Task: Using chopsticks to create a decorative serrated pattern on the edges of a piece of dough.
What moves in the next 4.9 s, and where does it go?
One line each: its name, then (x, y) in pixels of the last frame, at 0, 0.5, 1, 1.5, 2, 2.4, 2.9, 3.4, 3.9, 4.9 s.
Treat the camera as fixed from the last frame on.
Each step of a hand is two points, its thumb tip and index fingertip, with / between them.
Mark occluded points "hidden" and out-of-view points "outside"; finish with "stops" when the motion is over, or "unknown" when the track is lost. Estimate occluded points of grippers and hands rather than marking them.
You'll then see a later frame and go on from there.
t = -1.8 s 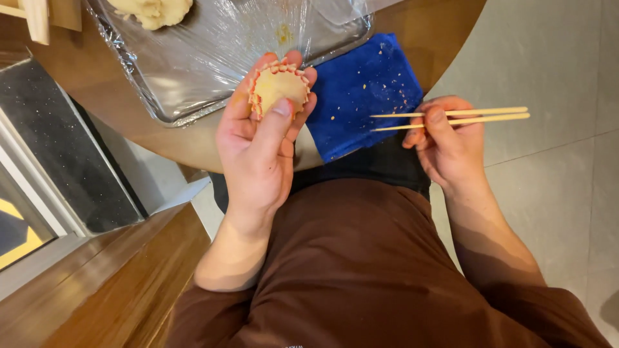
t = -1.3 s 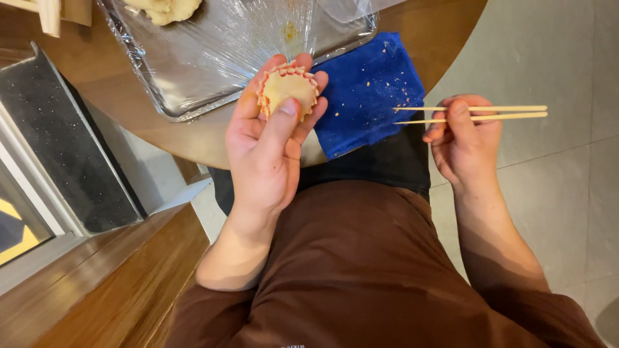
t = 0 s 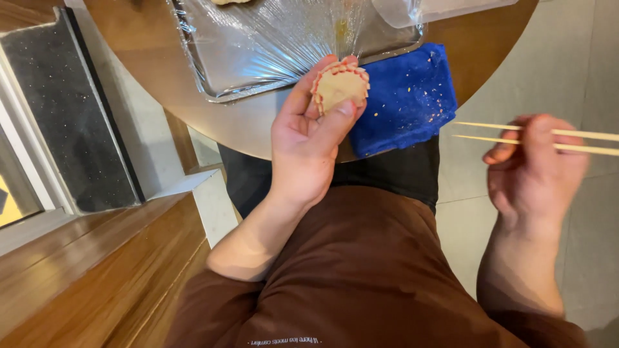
round dough piece with serrated red edges: (340, 87) (369, 132) (372, 162) (374, 166) (374, 168) (375, 172) (376, 174) (376, 178) (377, 179) (342, 165)
pair of wooden chopsticks: (546, 139) (510, 227) (486, 262) (478, 261) (475, 257) (474, 259) (485, 271) (478, 271) (494, 276) (514, 251)
left hand: (350, 107)/(331, 63) (397, 157)/(351, 95) (398, 181)/(357, 126) (399, 184)/(361, 131) (398, 186)/(361, 133) (401, 192)/(362, 138) (400, 190)/(362, 140) (399, 190)/(362, 146) (401, 189)/(362, 147) (375, 183)/(331, 132)
right hand: (537, 119)/(521, 124) (529, 245)/(547, 211) (491, 285)/(492, 229) (482, 283)/(490, 231) (477, 276)/(481, 229) (476, 279)/(480, 231) (496, 302)/(504, 246) (489, 299)/(495, 245) (508, 293)/(509, 246) (502, 247)/(498, 220)

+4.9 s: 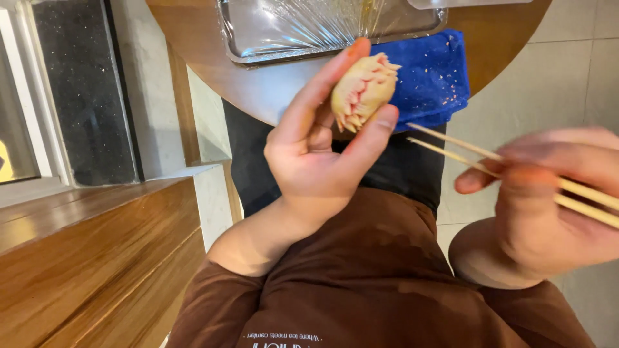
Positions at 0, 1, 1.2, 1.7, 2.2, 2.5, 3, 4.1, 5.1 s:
round dough piece with serrated red edges: (365, 92) (328, 65) (330, 63) (343, 57) (375, 51) (379, 54) (382, 47) (379, 60) (383, 71)
pair of wooden chopsticks: (537, 180) outside outside (525, 20) (548, 139) (567, 153) (558, 145) (523, 158) (526, 170)
left hand: (396, 113)/(357, 54) (333, 74)/(324, 46) (334, 73)/(323, 45) (351, 70)/(330, 28) (401, 83)/(354, 11) (406, 79)/(353, 8) (411, 74)/(356, 7) (408, 87)/(356, 22) (415, 99)/(359, 34)
right hand: (527, 169)/(518, 158) outside/(398, 1) outside outside/(455, 10) (540, 101)/(513, 95) (531, 113)/(514, 102) (534, 108)/(518, 100) (506, 124)/(487, 112) (511, 130)/(484, 128)

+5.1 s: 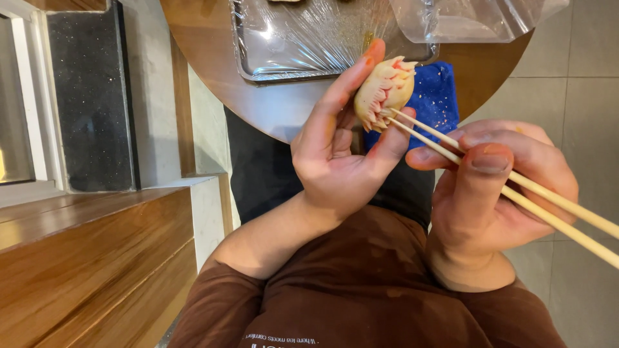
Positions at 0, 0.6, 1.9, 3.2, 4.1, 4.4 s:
round dough piece with serrated red edges: (384, 94) (387, 95) (381, 93) (378, 90) (361, 72) (373, 53)
pair of wooden chopsticks: (505, 182) (505, 185) (485, 202) (561, 143) (500, 149) (477, 162)
left hand: (411, 119)/(365, 62) (411, 117)/(368, 63) (405, 118)/(363, 61) (382, 106)/(367, 62) (366, 83)/(354, 52) (376, 63)/(364, 32)
right hand: (492, 147)/(470, 146) (495, 143)/(468, 155) (463, 171)/(455, 156) (595, 130)/(562, 121) (501, 137)/(485, 135) (480, 152)/(465, 153)

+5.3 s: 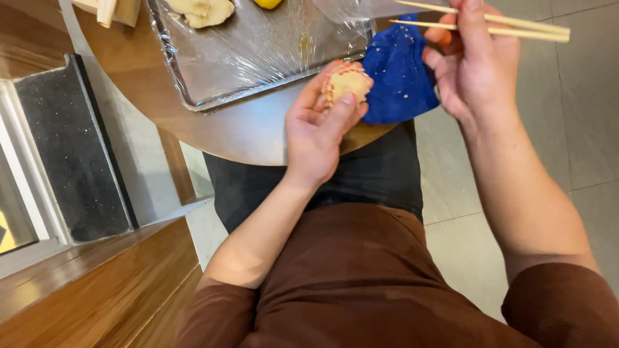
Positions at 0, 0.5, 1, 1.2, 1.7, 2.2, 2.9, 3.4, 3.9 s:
round dough piece with serrated red edges: (347, 85) (327, 92) (331, 100) stops
pair of wooden chopsticks: (481, 23) (491, 105) (471, 109) (485, 113) (465, 110) (479, 111) (508, 139) (465, 112) (468, 112)
left hand: (348, 97)/(337, 65) (329, 106)/(320, 75) (333, 111)/(325, 80) stops
right hand: (469, 1)/(458, 8) (478, 90)/(466, 92) (464, 93)/(454, 94) (480, 99)/(468, 99) (453, 88)/(439, 97) (476, 86)/(459, 100) (495, 132)/(480, 135) (471, 95)/(449, 101) (473, 103)/(454, 102)

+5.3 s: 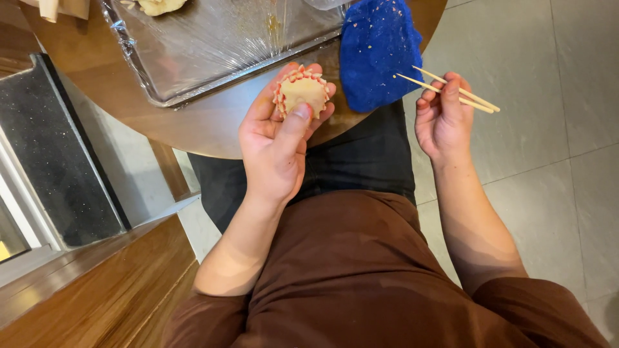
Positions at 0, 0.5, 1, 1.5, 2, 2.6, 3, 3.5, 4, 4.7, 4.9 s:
round dough piece with serrated red edges: (301, 94) (299, 94) (298, 92) (299, 93) (300, 92) (269, 98) (266, 97) (286, 100) (288, 125) (290, 131) (289, 136)
pair of wooden chopsticks: (451, 92) (464, 95) (461, 85) (461, 89) (518, 65) outside outside (425, 126) (401, 199) (393, 198) (397, 196)
left hand: (305, 107)/(295, 69) (303, 107)/(293, 70) (302, 106)/(293, 69) (302, 107)/(292, 69) (302, 107)/(291, 72) (281, 115)/(259, 75) (272, 112)/(253, 73) (310, 125)/(266, 67) (316, 135)/(260, 89) (317, 146)/(260, 96) (315, 151)/(260, 97)
right hand: (453, 82)/(447, 78) (471, 83)/(459, 81) (468, 70)/(457, 69) (468, 72)/(457, 72) (503, 44)/(499, 49) outside/(329, 7) outside/(321, 12) (452, 130)/(431, 98) (416, 222)/(411, 171) (401, 224)/(405, 170) (402, 218)/(407, 171)

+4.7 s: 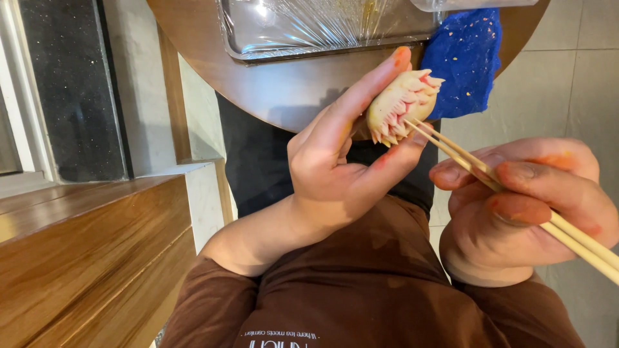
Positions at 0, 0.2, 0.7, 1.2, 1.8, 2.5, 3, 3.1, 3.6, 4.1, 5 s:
round dough piece with serrated red edges: (402, 106) (404, 110) (405, 115) (404, 118) (408, 122) (384, 109) (383, 103) (373, 86) (376, 82) (379, 91) (359, 78)
pair of wooden chopsticks: (509, 192) (509, 192) (521, 202) (512, 198) (523, 203) (556, 190) (521, 197) (519, 186) (518, 156) (514, 171) (505, 158)
left hand: (421, 128)/(390, 62) (422, 132)/(392, 63) (427, 136)/(393, 68) (423, 140)/(391, 72) (425, 144)/(394, 79) (413, 134)/(371, 66) (405, 129)/(364, 57) (392, 114)/(357, 47) (395, 109)/(364, 48) (406, 113)/(360, 54) (387, 103)/(339, 44)
right hand: (532, 215)/(516, 170) (528, 210)/(512, 172) (556, 229)/(535, 180) (535, 224)/(526, 179) (563, 235)/(541, 183) (604, 200)/(566, 176) (461, 173)/(461, 159) (485, 165)/(488, 156) (512, 131)/(507, 129) (521, 164)/(506, 145) (500, 143)/(477, 133)

